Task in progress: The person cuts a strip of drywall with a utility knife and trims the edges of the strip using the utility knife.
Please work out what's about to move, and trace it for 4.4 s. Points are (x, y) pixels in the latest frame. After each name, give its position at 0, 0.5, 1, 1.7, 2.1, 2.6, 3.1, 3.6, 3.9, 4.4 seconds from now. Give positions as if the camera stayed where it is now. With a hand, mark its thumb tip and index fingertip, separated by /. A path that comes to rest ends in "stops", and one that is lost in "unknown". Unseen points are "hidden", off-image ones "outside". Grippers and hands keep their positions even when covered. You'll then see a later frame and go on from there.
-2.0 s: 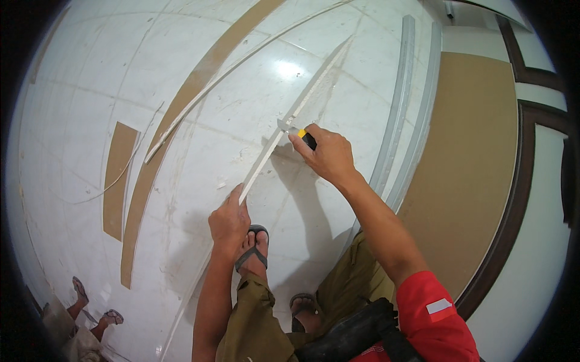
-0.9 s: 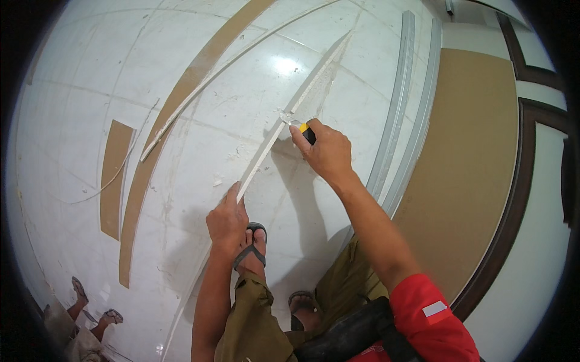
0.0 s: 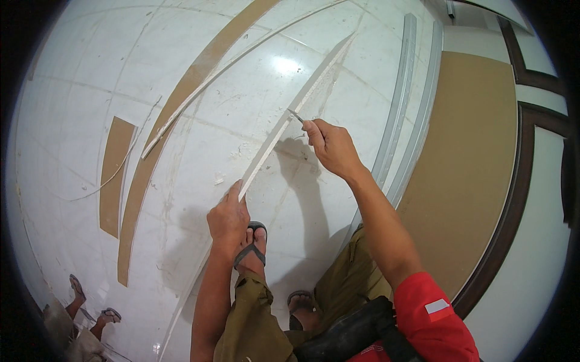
yellow and black utility knife: (310, 128) (318, 126) (314, 128) (303, 154) (311, 140) (303, 160) (300, 162) (302, 158) (296, 166) (296, 162)
right hand: (308, 123)/(310, 136) (309, 121)/(315, 133) (309, 122)/(314, 133) (290, 156)/(296, 154) (296, 124)/(304, 140) (289, 132)/(298, 156) (287, 140)/(293, 160) (289, 136)/(295, 158) (282, 142)/(290, 161) (282, 144)/(287, 164)

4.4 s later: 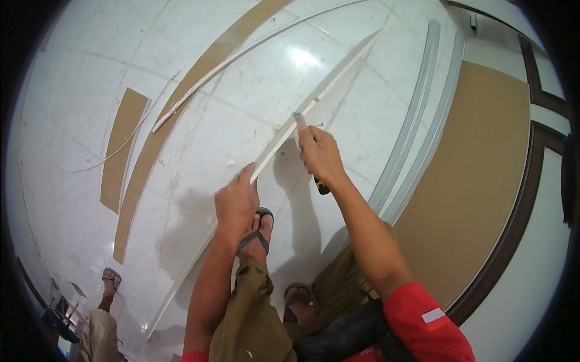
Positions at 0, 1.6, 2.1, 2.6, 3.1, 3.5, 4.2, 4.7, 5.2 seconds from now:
yellow and black utility knife: (311, 152) (321, 141) (319, 149) (304, 173) (293, 182) (312, 160) (308, 143) (321, 145) (313, 157)
right hand: (298, 133)/(301, 153) (313, 114)/(314, 138) (307, 123)/(309, 146) (290, 149)/(300, 170) (275, 161)/(285, 176) (285, 149)/(297, 154) (290, 140)/(302, 152) (301, 131)/(306, 145) (294, 141)/(301, 154)

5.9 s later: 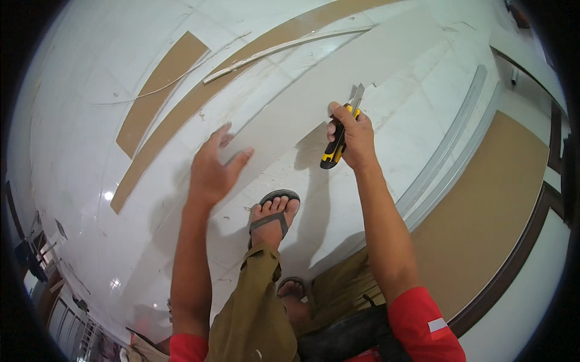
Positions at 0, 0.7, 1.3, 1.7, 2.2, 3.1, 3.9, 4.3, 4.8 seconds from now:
long white drywall strip: (271, 136) (251, 157) (263, 140) (268, 141) (279, 145) (257, 175) (219, 201) stops
yellow and black utility knife: (343, 129) (293, 182) (295, 178) (322, 156) (346, 148) (349, 150) (356, 145) (357, 146) (360, 141)
left hand: (249, 156)/(227, 128) (234, 159)/(221, 170) (227, 158)/(217, 170) (225, 158)/(217, 174) (230, 164)/(218, 181) (255, 201)/(244, 172) (224, 226)/(213, 202) (220, 227)/(210, 198) (217, 229)/(213, 200)
right hand: (332, 104)/(334, 111) (283, 161)/(285, 164) (284, 161)/(287, 152) (311, 137)/(312, 133) (336, 128)/(335, 130) (343, 122)/(343, 126) (348, 118)/(351, 122) (349, 120)/(352, 126) (347, 117)/(352, 127)

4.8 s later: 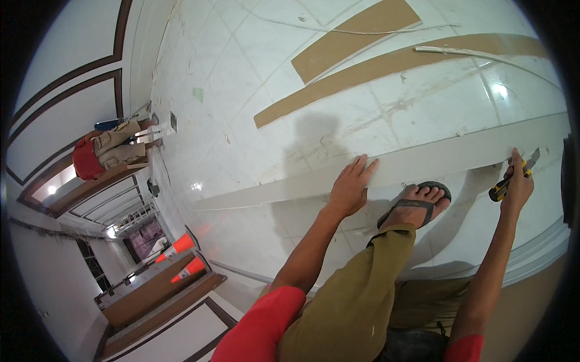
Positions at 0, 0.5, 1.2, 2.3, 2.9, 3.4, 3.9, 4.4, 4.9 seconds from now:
long white drywall strip: (384, 167) (437, 148) (473, 133) (455, 140) (446, 131) stops
yellow and black utility knife: (513, 177) (505, 156) (525, 162) (513, 179) (502, 175) (510, 151) (506, 154) (505, 158) (491, 164)
left hand: (360, 187)/(374, 159) (405, 165)/(411, 147) (438, 149)/(444, 137) (427, 152)/(431, 139) (405, 149)/(413, 136) stops
right hand: (513, 150)/(512, 161) (502, 130)/(501, 147) (534, 142)/(523, 146) (522, 158)/(510, 165) (510, 157)/(501, 158) (514, 128)/(506, 143) (510, 129)/(502, 145) (508, 131)/(499, 148) (500, 137)/(492, 154)

